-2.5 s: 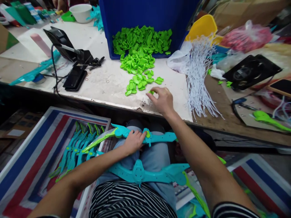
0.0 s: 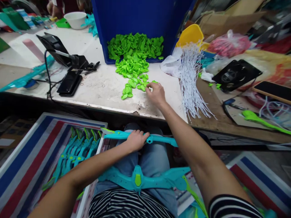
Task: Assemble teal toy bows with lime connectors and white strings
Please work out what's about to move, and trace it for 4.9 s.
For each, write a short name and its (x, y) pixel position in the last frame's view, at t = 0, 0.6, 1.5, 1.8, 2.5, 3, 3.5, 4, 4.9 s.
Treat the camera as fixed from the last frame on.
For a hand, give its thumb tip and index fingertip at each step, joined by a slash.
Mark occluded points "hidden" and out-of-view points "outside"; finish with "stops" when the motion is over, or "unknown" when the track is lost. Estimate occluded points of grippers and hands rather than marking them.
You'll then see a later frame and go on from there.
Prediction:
teal toy bow with lime tips: (149, 139) (149, 142) (149, 145) (149, 143) (146, 142) (142, 144) stops
teal toy bow with lime tips: (138, 179) (138, 179) (138, 179) (138, 179) (138, 179) (138, 180) (139, 169) (140, 166) (140, 172)
lime connector cap: hidden hidden hidden hidden (147, 139) (142, 142) stops
lime connector cap: (150, 88) (161, 110) (149, 145) (148, 147) hidden hidden hidden hidden hidden
lime connector cap: hidden (154, 99) (154, 99) (154, 99) (154, 99) (154, 106) (154, 111) (140, 165) hidden
left hand: (146, 141)/(148, 134) (148, 141)/(144, 135) (152, 139)/(147, 140) (153, 145)/(145, 141) (143, 144)/(150, 141) (137, 185)/(138, 165) (141, 174)/(137, 169) (145, 158)/(136, 160) (139, 176)/(141, 164)
right hand: (146, 88)/(144, 88) (162, 107)/(162, 107) (149, 147)/(146, 144) (147, 147)/(149, 136) (156, 107)/(154, 103) (155, 100)/(155, 101) (150, 114)/(150, 112) (140, 171)/(137, 165) (142, 178)/(140, 163)

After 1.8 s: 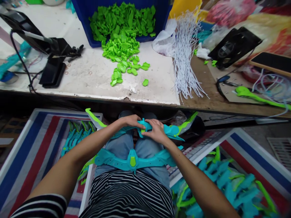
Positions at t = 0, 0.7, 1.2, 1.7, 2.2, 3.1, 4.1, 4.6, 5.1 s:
teal toy bow with lime tips: (143, 127) (140, 127) (136, 129) stops
teal toy bow with lime tips: (133, 161) (133, 161) (133, 161) (133, 151) (134, 149) (135, 154) (131, 153) (130, 153) (128, 152)
lime connector cap: hidden (141, 123) (136, 127) stops
lime connector cap: (133, 162) (133, 162) (132, 161) hidden hidden (134, 157) (131, 153) (131, 153) (129, 153)
lime connector cap: (145, 82) (145, 82) (147, 90) (145, 95) (134, 148) hidden hidden hidden hidden
left hand: (146, 129)/(139, 126) (137, 129)/(144, 126) (132, 166)/(134, 148) (134, 155)/(131, 152) (138, 141)/(131, 144) (134, 157)/(135, 147) (122, 162)/(136, 166) (122, 161)/(136, 165) (120, 159)/(136, 163)
right hand: (142, 131)/(143, 121) (147, 90)/(145, 87) (147, 84)/(147, 85) (141, 98)/(142, 96) (135, 154)/(131, 149) (136, 159)/(134, 146) (189, 92)/(198, 92) (185, 88)/(189, 86) (193, 89)/(198, 89)

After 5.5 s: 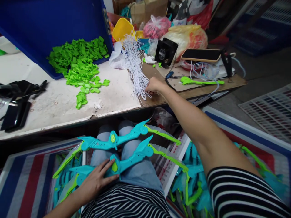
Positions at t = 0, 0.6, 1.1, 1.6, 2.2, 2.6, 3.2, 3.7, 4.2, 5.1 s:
white string: hidden (167, 118) (167, 123) (164, 126) (127, 182) (129, 182) (140, 178) stops
white string: hidden (170, 118) (174, 125) (170, 125) (159, 125) (156, 127) (188, 158) (193, 151) (183, 146) (116, 133)
left hand: (105, 178)/(119, 175) (126, 184)/(133, 179) (172, 173)/(175, 172) (183, 173)/(183, 174) (93, 197)/(82, 205) (81, 189)/(77, 194) (180, 163)/(180, 166) (176, 153)/(175, 148) (177, 150)/(179, 150) (61, 127)/(62, 132)
right hand: (144, 93)/(146, 92) (181, 142)/(185, 147) (193, 173)/(189, 174) (187, 172)/(183, 170) (186, 173)/(182, 171) (193, 169)/(188, 167) (187, 159)/(182, 156) (186, 150)/(183, 150) (179, 148)/(178, 147) (176, 137)/(180, 129)

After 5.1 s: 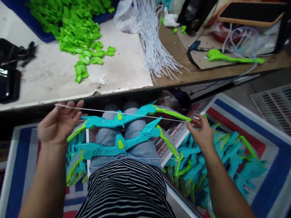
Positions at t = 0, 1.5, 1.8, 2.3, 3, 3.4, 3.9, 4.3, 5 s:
teal toy bow with lime tips: (120, 119) (118, 115) (128, 111) (124, 111) (124, 111) (124, 111) (129, 114) (124, 113) (126, 111)
white string: (123, 113) (116, 117) (117, 126) (107, 124) (106, 125) (106, 125) (106, 128) (80, 131) (51, 110)
left hand: (59, 102)/(61, 107) (65, 119)/(74, 116) (48, 133)/(57, 135) (44, 124)/(49, 127) (46, 123)/(50, 126) (41, 122)/(48, 124) (40, 122)/(49, 120) (35, 125)/(46, 122) (49, 122)/(50, 119)
right hand: (186, 122)/(192, 114) (116, 120)/(109, 115) (113, 115)/(108, 112) (110, 116)/(106, 113) (110, 116)/(106, 113) (111, 116)/(107, 113) (109, 149)/(104, 150) (44, 119)/(42, 122) (55, 94)/(55, 97)

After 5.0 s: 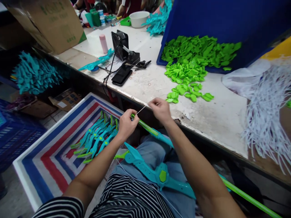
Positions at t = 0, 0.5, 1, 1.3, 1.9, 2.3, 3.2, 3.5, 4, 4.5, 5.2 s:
teal toy bow with lime tips: (182, 150) (188, 153) (190, 155) (189, 154) (188, 157) (190, 158) (179, 147) (182, 150) (186, 151) (186, 151) (176, 150)
teal toy bow with lime tips: (162, 176) (162, 176) (162, 176) (162, 176) (162, 176) (162, 176) (162, 176) (162, 176) (156, 188) (156, 180) (166, 180)
lime connector cap: hidden hidden hidden hidden hidden hidden hidden (180, 153) (183, 152) (183, 152) (176, 147)
white string: (142, 110) (206, 163) (213, 166) (212, 162) (210, 167) (219, 172) (182, 139) (187, 136) (181, 183) stops
left hand: (135, 116)/(138, 115) (141, 109)/(140, 109) (144, 109)/(141, 112) (142, 106)/(138, 110) (143, 111)/(144, 113) (152, 112)/(154, 115) (147, 107)/(142, 110) (166, 114)/(163, 110) outside outside/(196, 201) (160, 146)/(170, 147)
right hand: (152, 102)/(152, 104) (142, 115)/(141, 117) (142, 109)/(137, 105) (142, 110)/(138, 106) (147, 110)/(145, 111) (153, 110)/(153, 111) (197, 151)/(186, 147) (228, 209)/(224, 201) outside outside (231, 158)/(220, 155)

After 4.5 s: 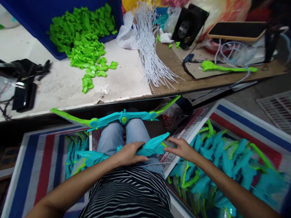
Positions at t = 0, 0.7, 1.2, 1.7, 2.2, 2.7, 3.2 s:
teal toy bow with lime tips: (122, 154) (121, 151) (121, 151) (121, 151) (124, 146) (128, 161) (129, 160)
lime connector cap: (121, 151) (121, 151) (121, 151) (121, 151) (126, 146) hidden hidden
white string: (150, 165) (150, 165) (150, 165) (139, 162) (132, 166) (125, 190) (111, 180)
left hand: (148, 157)/(147, 143) (110, 129)/(117, 123) (101, 154)/(109, 140) (91, 161)/(94, 163) (98, 158)/(95, 165) (50, 200)/(60, 200) (34, 176)/(43, 175)
right hand: (163, 148)/(163, 145) (133, 104)/(132, 106) (146, 72)/(149, 75) (126, 125)/(124, 126) (101, 159)/(95, 150) (100, 166)/(100, 157) (100, 164)/(106, 153)

